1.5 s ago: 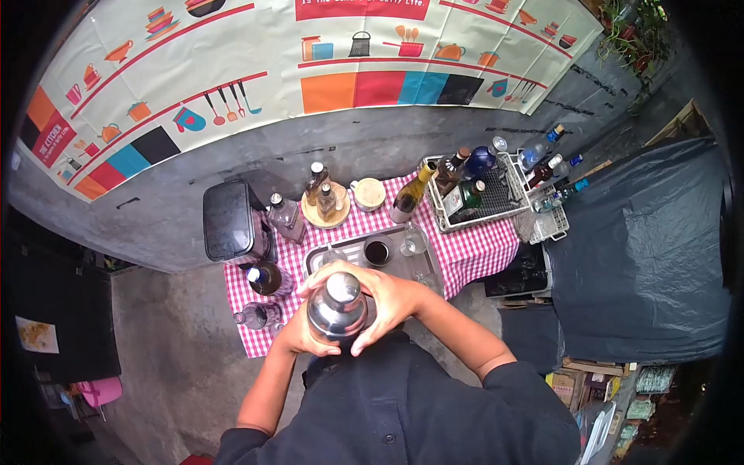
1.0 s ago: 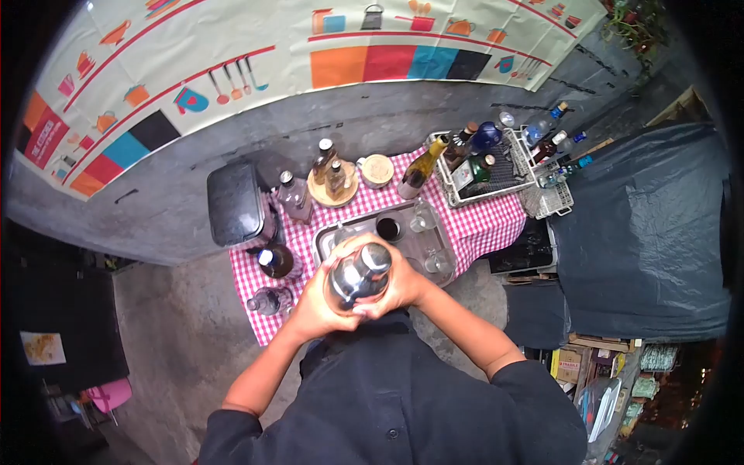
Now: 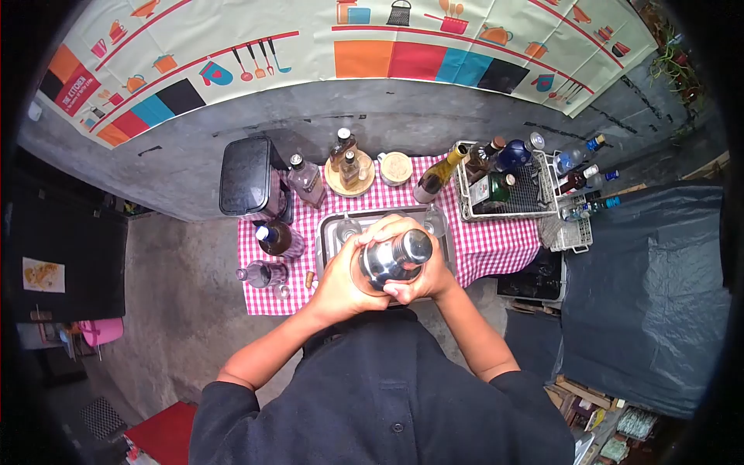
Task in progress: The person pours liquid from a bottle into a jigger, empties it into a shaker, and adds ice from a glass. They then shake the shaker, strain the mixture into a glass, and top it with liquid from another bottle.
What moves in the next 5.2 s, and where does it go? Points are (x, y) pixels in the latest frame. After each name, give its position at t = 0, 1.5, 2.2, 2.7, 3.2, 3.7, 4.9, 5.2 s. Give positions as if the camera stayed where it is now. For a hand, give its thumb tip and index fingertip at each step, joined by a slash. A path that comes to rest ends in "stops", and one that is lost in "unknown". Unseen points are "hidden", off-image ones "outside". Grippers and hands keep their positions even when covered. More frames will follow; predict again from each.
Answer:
stainless steel cocktail shaker: (392, 260) (460, 243) (400, 231) (413, 235) (411, 247) (395, 252) (409, 258) (429, 247)
left hand: (392, 296)/(375, 238) (461, 288)/(438, 227) (386, 272)/(373, 225) (407, 272)/(396, 224) (402, 272)/(393, 228) (387, 278)/(378, 241) (398, 282)/(388, 246) (415, 283)/(408, 244)
right hand: (385, 294)/(376, 242) (468, 275)/(479, 205) (397, 239)/(433, 197) (438, 223)/(442, 207) (398, 272)/(430, 230) (423, 238)/(420, 226) (392, 278)/(427, 242) (450, 236)/(456, 219)

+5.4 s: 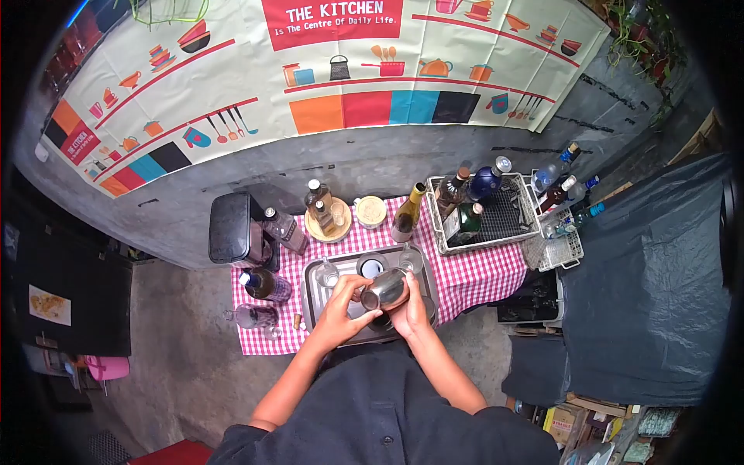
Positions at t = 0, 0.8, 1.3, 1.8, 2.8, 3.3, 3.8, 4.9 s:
stainless steel cocktail shaker: (385, 289) (350, 307) (326, 309) (363, 306) (393, 286) (357, 295) (340, 310) (393, 290)
left hand: (379, 315)/(370, 283) (332, 332)/(327, 302) (322, 334)/(317, 298) (347, 330)/(343, 300) (380, 316)/(372, 286) (343, 330)/(335, 298) (321, 336)/(318, 305) (381, 322)/(371, 285)
right hand: (405, 274)/(398, 266) (377, 293)/(386, 282) (305, 323)/(326, 292) (386, 289)/(384, 284) (410, 272)/(413, 262) (352, 299)/(379, 263) (347, 305)/(376, 285) (378, 305)/(406, 268)

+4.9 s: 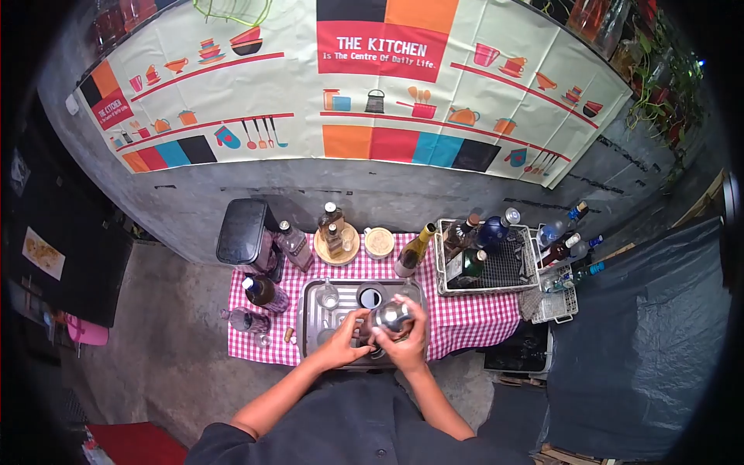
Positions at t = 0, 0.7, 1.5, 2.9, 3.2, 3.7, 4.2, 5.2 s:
stainless steel cocktail shaker: (389, 320) (391, 324) (339, 333) (372, 319) (372, 325) (357, 318) (350, 329) (410, 329)
left hand: (372, 348)/(369, 311) (375, 350)/(372, 319) (318, 350)/(320, 322) (364, 351)/(359, 316) (359, 350)/(355, 316) (337, 351)/(337, 315) (327, 351)/(329, 318) (406, 354)/(404, 321)
right hand: (373, 331)/(406, 301) (410, 311)/(420, 301) (363, 321)/(369, 317) (358, 333)/(380, 297) (393, 306)/(389, 299) (346, 329)/(379, 296) (375, 319)/(380, 311) (427, 315)/(422, 306)

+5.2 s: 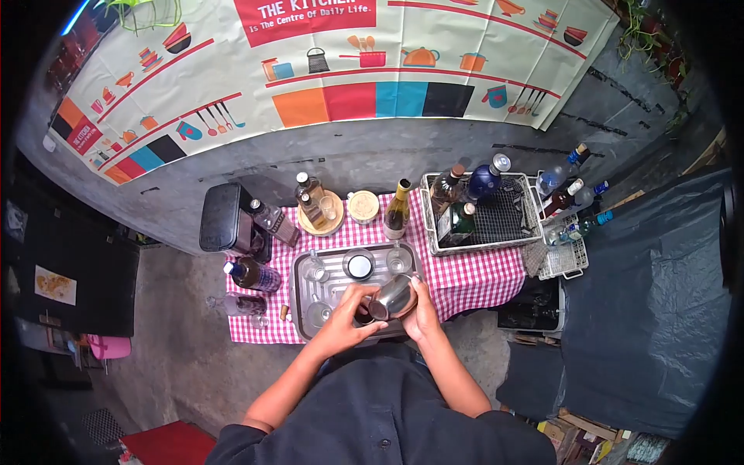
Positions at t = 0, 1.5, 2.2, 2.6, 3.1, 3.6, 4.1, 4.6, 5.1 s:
stainless steel cocktail shaker: (392, 298) (419, 297) (351, 293) (330, 296) (299, 299) (310, 304) (351, 297) (387, 296) (375, 294)
left hand: (385, 327)/(379, 290) (409, 330)/(396, 294) (347, 326)/(340, 285) (315, 323)/(309, 288) (300, 325)/(298, 286) (293, 324)/(293, 295) (339, 331)/(339, 294) (379, 320)/(373, 289) (359, 330)/(351, 293)
right hand: (411, 281)/(407, 271) (427, 289)/(444, 263) (332, 311)/(351, 269) (355, 280)/(353, 274) (278, 311)/(292, 278) (332, 290)/(328, 287) (330, 314)/(360, 281) (409, 285)/(403, 279) (356, 311)/(385, 271)

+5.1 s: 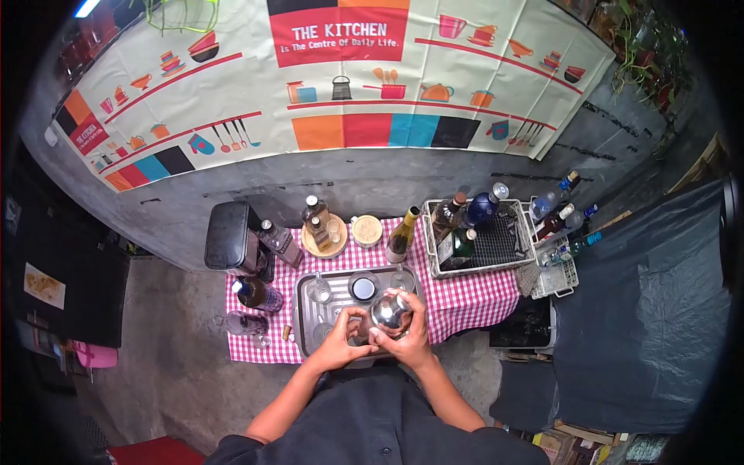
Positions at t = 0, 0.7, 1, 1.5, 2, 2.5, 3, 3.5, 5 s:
stainless steel cocktail shaker: (391, 314) (332, 324) (311, 324) (309, 329) (328, 320) (396, 321) (424, 321) (440, 315) (309, 324)
left hand: (373, 349)/(365, 314) (323, 354)/(323, 312) (297, 356)/(297, 312) (289, 356)/(292, 321) (307, 348)/(308, 316) (378, 347)/(375, 310) (409, 349)/(402, 313) (422, 349)/(414, 315) (296, 344)/(294, 314)
right hand: (373, 330)/(403, 292) (311, 339)/(331, 306) (303, 330)/(336, 299) (310, 325)/(342, 304) (333, 318)/(365, 296) (396, 320)/(428, 298) (440, 308)/(449, 293) (433, 322)/(464, 288) (339, 310)/(335, 304)

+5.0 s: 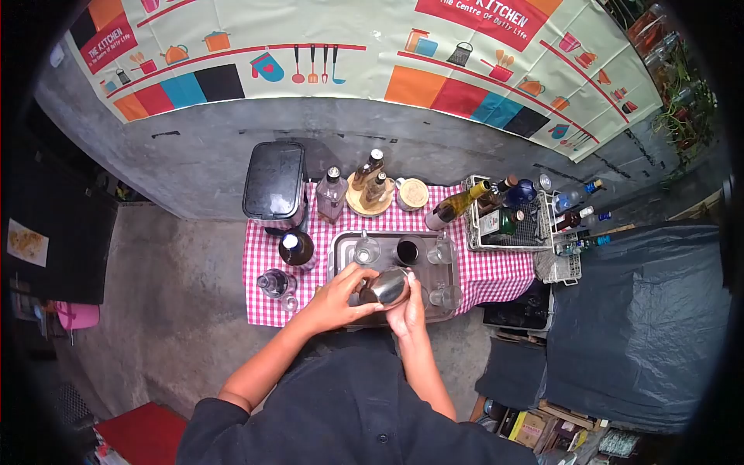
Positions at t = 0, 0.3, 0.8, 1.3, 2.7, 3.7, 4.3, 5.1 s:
stainless steel cocktail shaker: (385, 288) (388, 294) (403, 291) (441, 282) (493, 300) (387, 286) (388, 296) (483, 299)
left hand: (380, 311)/(377, 277) (362, 323)/(368, 282) (383, 322)/(381, 276) (427, 307)/(422, 275) (485, 323)/(474, 274) (381, 311)/(379, 261) (386, 332)/(391, 261) (460, 338)/(479, 269)
right hand: (412, 274)/(404, 267) (396, 288)/(427, 269) (414, 290)/(445, 261) (450, 278)/(475, 258) (498, 321)/(513, 274) (392, 281)/(405, 263) (394, 294)/(415, 274) (498, 299)/(509, 279)

